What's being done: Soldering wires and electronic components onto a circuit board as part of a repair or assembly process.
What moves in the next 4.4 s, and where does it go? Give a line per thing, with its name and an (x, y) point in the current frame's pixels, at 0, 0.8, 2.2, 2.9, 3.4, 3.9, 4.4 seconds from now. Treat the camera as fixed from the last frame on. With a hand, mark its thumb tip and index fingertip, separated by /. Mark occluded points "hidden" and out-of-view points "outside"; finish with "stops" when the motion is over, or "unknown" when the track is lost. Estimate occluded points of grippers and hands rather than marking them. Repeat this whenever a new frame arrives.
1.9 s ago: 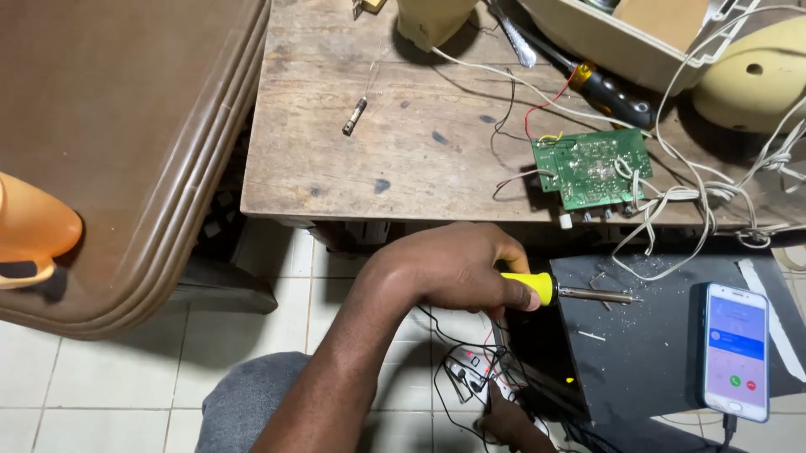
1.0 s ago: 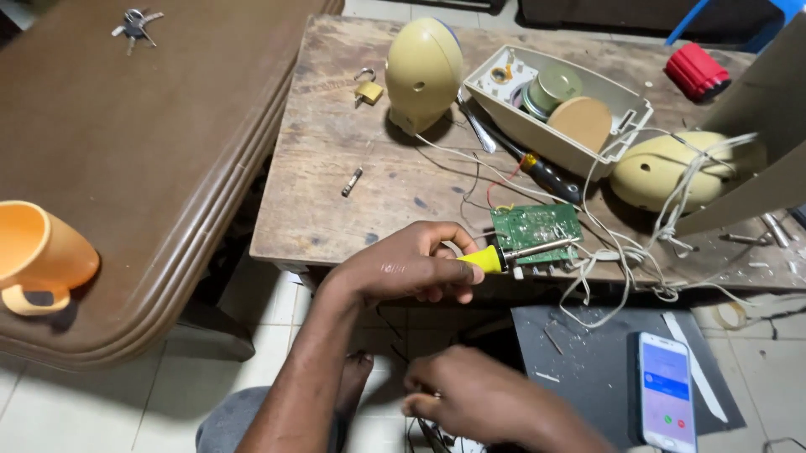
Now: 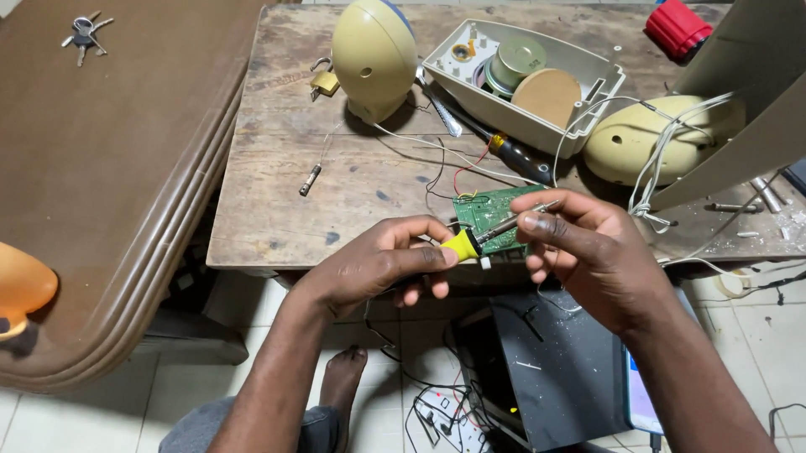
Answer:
right hand: (525, 227)/(513, 210) (521, 233)/(511, 214) (524, 233)/(511, 216) (523, 231)/(510, 217) (523, 232)/(512, 217) (524, 231)/(512, 216) (509, 244)/(503, 225)

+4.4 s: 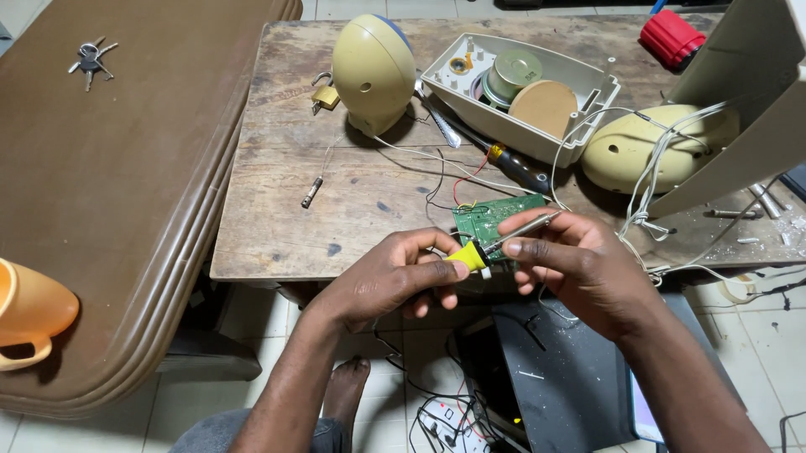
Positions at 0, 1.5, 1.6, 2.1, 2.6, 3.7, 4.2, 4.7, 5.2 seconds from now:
yellow and black soldering iron: (467, 258) (478, 254) (478, 254) (456, 222) (482, 247) (628, 196) (639, 196) (651, 193) (667, 194)
green circuit board with wires: (499, 226) (499, 226) (499, 226) (499, 226) (499, 226) (482, 228) (496, 233) stops
left hand: (466, 271)/(467, 270) (473, 261)/(477, 268) (473, 261)/(477, 267) (456, 229)/(456, 236) (490, 266)/(486, 225) (480, 271)/(456, 193) (482, 283)/(474, 225) (445, 267)/(469, 202) (441, 261)/(443, 195)
right hand: (509, 253)/(502, 234) (514, 235)/(502, 231) (514, 235)/(502, 231) (533, 221)/(529, 206) (487, 269)/(477, 220) (645, 158)/(608, 187) (656, 155)/(618, 187) (670, 150)/(635, 183) (687, 148)/(657, 176)

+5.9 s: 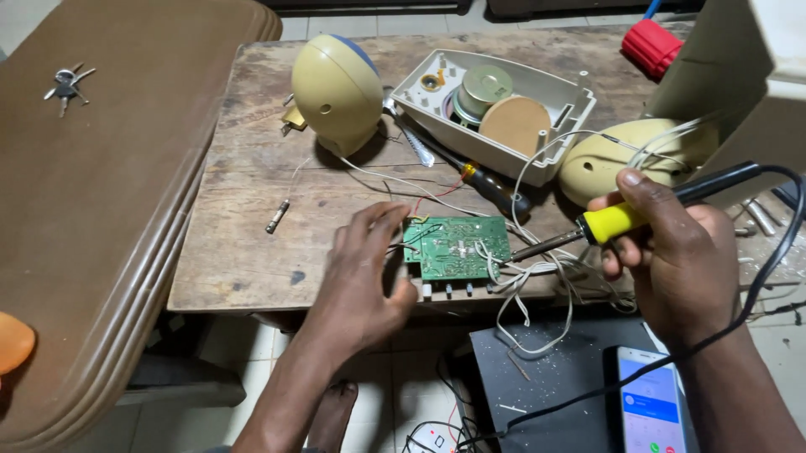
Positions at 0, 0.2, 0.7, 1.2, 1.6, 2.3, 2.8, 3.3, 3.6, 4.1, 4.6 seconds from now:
left hand: (407, 283)/(405, 204) (446, 289)/(408, 203) (444, 290)/(416, 213) (444, 298)/(421, 218) (444, 299)/(428, 216) (444, 301)/(431, 222) stops
right hand: (626, 176)/(605, 196) (618, 177)/(600, 198) (618, 175)/(598, 200) (618, 176)/(601, 194) (617, 177)/(598, 203) (615, 177)/(595, 202) (614, 177)/(598, 199) (614, 175)/(595, 201) stops

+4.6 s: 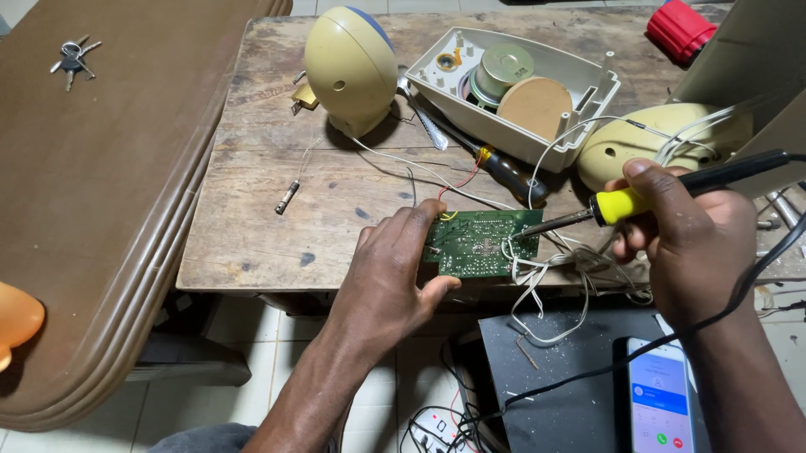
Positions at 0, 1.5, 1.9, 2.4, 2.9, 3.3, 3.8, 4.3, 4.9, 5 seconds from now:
yellow and black soldering iron: (621, 204) (616, 207) (600, 213) (592, 215) (582, 216) (581, 217) (578, 228) stops
right hand: (635, 165)/(613, 192) (627, 161)/(611, 195) (615, 165)/(600, 199) (600, 175)/(604, 202) (586, 182)/(594, 201) (588, 184)/(588, 199) (586, 208)/(579, 208) (589, 214)/(585, 214) (599, 203)/(591, 213) (597, 203)/(592, 212)

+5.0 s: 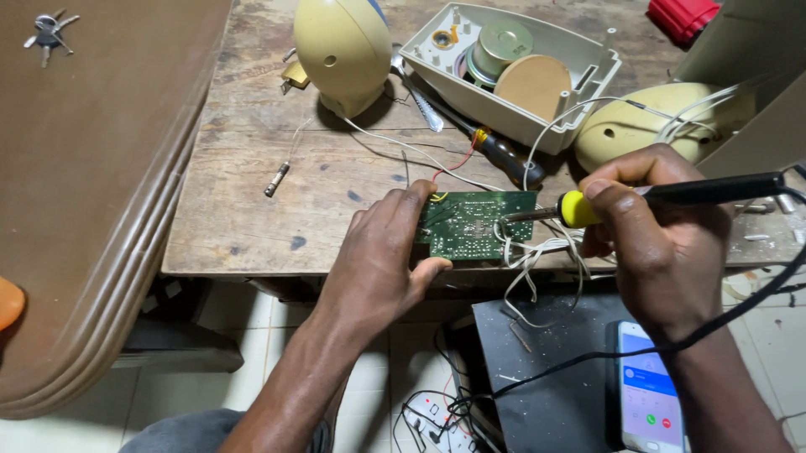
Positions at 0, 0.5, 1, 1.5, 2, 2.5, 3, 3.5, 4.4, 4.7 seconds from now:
yellow and black soldering iron: (581, 208) (565, 209) (559, 207) (564, 199) (576, 186) (567, 194) (564, 197) (570, 196) (552, 199) (551, 202)
green circuit board with wires: (477, 225) (472, 222) (468, 224) (468, 218) (481, 213) (481, 213) (481, 213) (481, 213) (460, 216) (463, 216)
left hand: (446, 266)/(431, 182) (448, 265)/(428, 180) (449, 265)/(420, 184) (448, 256)/(414, 174) (459, 359)/(465, 372) (549, 397)/(551, 407) (624, 424)/(622, 432) (486, 406)/(475, 413) (462, 247)/(412, 173) (458, 250)/(415, 176)
right hand: (597, 183)/(591, 193) (577, 188)/(574, 199) (570, 181)/(569, 194) (569, 174)/(573, 188) (588, 158)/(587, 175) (571, 167)/(568, 188) (567, 174)/(566, 192) (573, 170)/(572, 196) (563, 166)/(567, 186) (558, 169)/(564, 187)

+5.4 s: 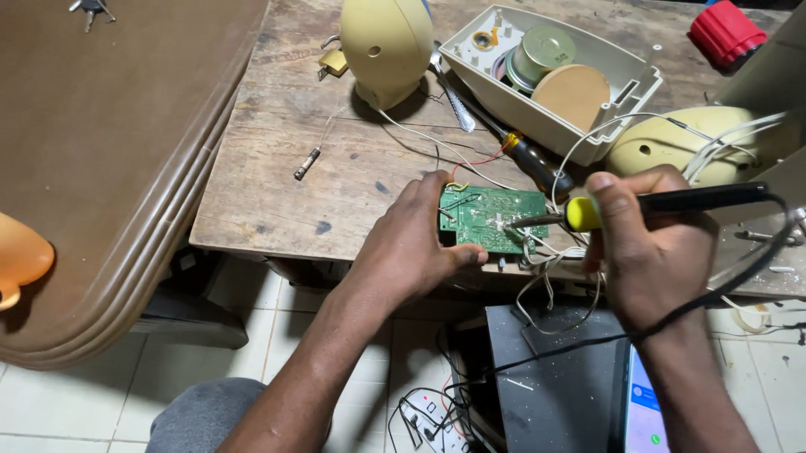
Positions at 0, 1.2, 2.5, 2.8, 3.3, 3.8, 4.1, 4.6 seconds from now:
yellow and black soldering iron: (587, 213) (604, 210) (631, 204) (628, 204) (599, 210) (601, 208) (597, 207) (612, 192)
right hand: (595, 175)/(606, 204) (620, 171)/(622, 199) (649, 167)/(647, 194) (642, 167)/(643, 193) (609, 176)/(620, 201) (609, 176)/(620, 197) (596, 174)/(610, 195) (653, 160)/(617, 171)

